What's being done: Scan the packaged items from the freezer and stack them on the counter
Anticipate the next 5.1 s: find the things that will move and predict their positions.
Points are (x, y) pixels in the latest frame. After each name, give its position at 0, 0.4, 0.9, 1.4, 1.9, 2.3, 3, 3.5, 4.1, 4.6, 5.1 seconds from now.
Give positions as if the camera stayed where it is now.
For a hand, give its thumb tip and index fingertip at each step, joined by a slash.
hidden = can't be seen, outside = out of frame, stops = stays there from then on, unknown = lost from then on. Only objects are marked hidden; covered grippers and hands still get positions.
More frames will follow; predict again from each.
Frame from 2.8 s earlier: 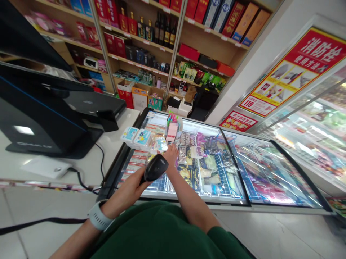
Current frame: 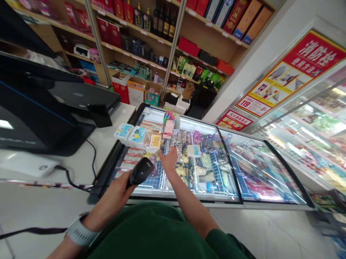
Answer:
black barcode scanner: (141, 171) (124, 175) (134, 172) (163, 170) (169, 169) (160, 168) (155, 169) (153, 169) (141, 169) (121, 176) (128, 173)
clear box with yellow label: (155, 141) (153, 141) (161, 146) (176, 157) (181, 159) (197, 152) (196, 151) stops
left hand: (136, 183)/(138, 174) (120, 188)/(120, 179) (129, 186)/(129, 176) (158, 181)/(159, 172) (165, 178)/(165, 169) (157, 178)/(156, 170) (153, 179)/(150, 173) (150, 180)/(148, 172) (139, 181)/(139, 173) (118, 188)/(118, 180) (124, 186)/(124, 178)
right hand: (160, 151)/(169, 147) (148, 148)/(161, 144) (159, 154)/(168, 147) (175, 167)/(183, 159) (180, 170)/(188, 161) (195, 159)/(203, 156) (192, 156)/(205, 153) (191, 154)/(204, 152) (183, 158)/(187, 157) (153, 148)/(153, 154) (161, 153)/(161, 156)

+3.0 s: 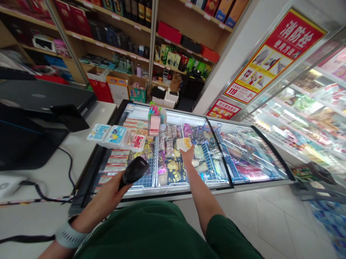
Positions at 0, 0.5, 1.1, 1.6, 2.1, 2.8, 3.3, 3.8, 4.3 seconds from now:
black barcode scanner: (136, 170) (133, 171) (119, 173) (95, 183) (103, 179) (152, 171) (152, 169) (136, 170) (124, 173)
clear box with red label: (138, 142) (138, 142) (138, 142) (138, 142) (144, 144) (165, 156) (166, 157) (172, 148) (172, 145)
left hand: (132, 182)/(131, 175) (129, 183)/(129, 175) (116, 186)/(117, 177) (90, 198)/(92, 189) (98, 194)/(100, 185) (146, 183)/(148, 173) (146, 181)/(147, 172) (132, 182)/(132, 174) (121, 185)/(120, 178)
right hand: (181, 150)/(194, 145) (180, 148)/(193, 144) (170, 154)/(175, 151) (137, 148)/(138, 154) (146, 151)/(146, 154) (171, 164)/(171, 163) (172, 164)/(172, 164) (177, 151)/(176, 152) (176, 149)/(175, 150)

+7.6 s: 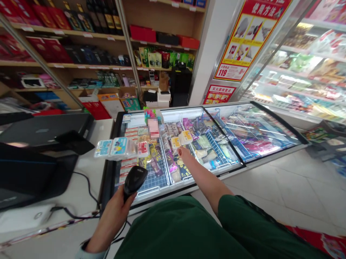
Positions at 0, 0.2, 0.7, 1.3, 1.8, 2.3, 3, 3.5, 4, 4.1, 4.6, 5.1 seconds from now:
black barcode scanner: (135, 180) (132, 183) (110, 196) (120, 187) (154, 174) (156, 174) (140, 178) (136, 180) (129, 184) (127, 185) (108, 199) (112, 195)
clear box with red label: (143, 148) (143, 148) (147, 148) (152, 149) (169, 153) (170, 154) (176, 142) stops
left hand: (135, 191)/(132, 186) (131, 193)/(129, 187) (110, 209)/(109, 204) (119, 200)/(118, 194) (152, 185)/(152, 177) (154, 184)/(153, 178) (139, 189)/(137, 183) (135, 191)/(133, 185) (128, 196)/(126, 190) (126, 197)/(124, 191) (108, 212)/(107, 204) (111, 208)/(110, 202)
right hand: (178, 144)/(179, 145) (171, 151)/(172, 152) unknown

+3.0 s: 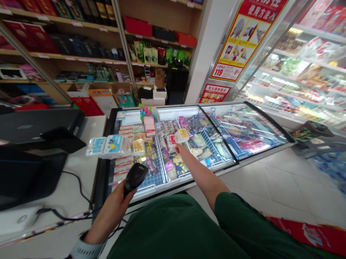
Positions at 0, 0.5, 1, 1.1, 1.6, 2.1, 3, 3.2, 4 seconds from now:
black barcode scanner: (136, 177) (131, 179) (124, 183) (121, 185) (101, 199) (105, 195) (153, 174) (152, 174) (133, 181)
clear box with yellow label: (138, 146) (138, 146) (138, 146) (138, 146) (137, 146) (145, 146) (170, 151) (169, 152) (173, 138)
left hand: (135, 188)/(132, 182) (131, 190)/(128, 184) (123, 195)/(121, 189) (121, 196)/(119, 191) (101, 212)/(100, 204) (105, 208)/(104, 202) (149, 185)/(148, 179) (149, 185)/(148, 179) (132, 193)/(130, 186)
right hand: (176, 141)/(176, 142) (169, 146)/(168, 148) (169, 148)/(169, 150) (167, 150)/(167, 151) (143, 149)/(144, 151) (150, 148)/(151, 149) (177, 155)/(178, 155) (177, 156)/(178, 155) (178, 142)/(177, 143)

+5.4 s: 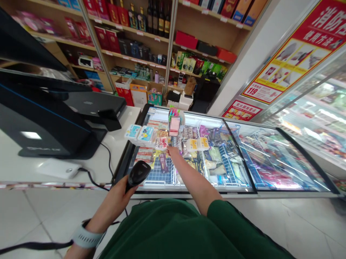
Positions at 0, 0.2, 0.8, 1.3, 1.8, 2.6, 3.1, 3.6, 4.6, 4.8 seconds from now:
black barcode scanner: (138, 174) (144, 172) (177, 167) (177, 167) (167, 166) (141, 171) (134, 171) (141, 170) (155, 167) (155, 167)
clear box with red label: (163, 142) (168, 145) (188, 155) (193, 154) (195, 144) (193, 144) stops
clear box with purple label: hidden hidden (162, 143) (162, 143) (162, 143) (162, 143) (167, 145) (173, 146) (178, 147) (177, 146)
left hand: (137, 184)/(136, 181) (143, 182)/(141, 176) (174, 177)/(173, 171) (175, 176)/(173, 171) (165, 175)/(163, 170) (139, 181)/(138, 177) (131, 181)/(132, 176) (138, 180)/(139, 174) (152, 178)/(153, 172) (152, 178)/(153, 172)
right hand: (168, 143)/(168, 144) (173, 147)/(173, 148) (194, 161)/(195, 161) (197, 158)/(197, 160) (199, 148)/(198, 149) unknown

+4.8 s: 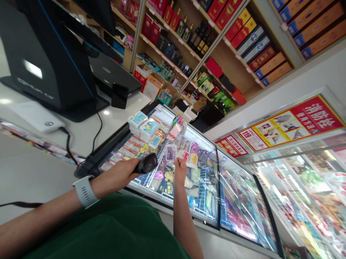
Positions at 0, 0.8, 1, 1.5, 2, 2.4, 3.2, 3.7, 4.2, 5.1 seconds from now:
black barcode scanner: (146, 163) (143, 164) (143, 164) (141, 163) (124, 160) (116, 159) (134, 162) (151, 168) (150, 172) (147, 170)
clear box with purple label: (171, 153) (183, 157) (185, 156) (185, 156) (185, 156) (185, 156) (185, 156) (185, 156) (185, 156) hidden
clear box with blue label: (155, 142) (155, 142) (155, 142) (155, 142) (155, 142) (154, 139) (169, 155) (176, 161) (175, 164) (194, 162)
left hand: (139, 173)/(142, 167) (137, 172)/(138, 169) (137, 172)/(137, 169) (135, 171)/(136, 165) (119, 170)/(119, 162) (111, 169)/(111, 161) (128, 172)/(128, 165) (145, 179)/(146, 170) (145, 184)/(146, 173) (142, 182)/(140, 172)
right hand: (176, 160)/(176, 159) (186, 164)/(184, 166) (187, 163)/(186, 167) (180, 165)/(177, 167) (154, 148)/(162, 149) (148, 143)/(161, 145) (167, 162)/(174, 158) (172, 168)/(181, 164) (171, 171)/(179, 166) (187, 166)/(195, 167)

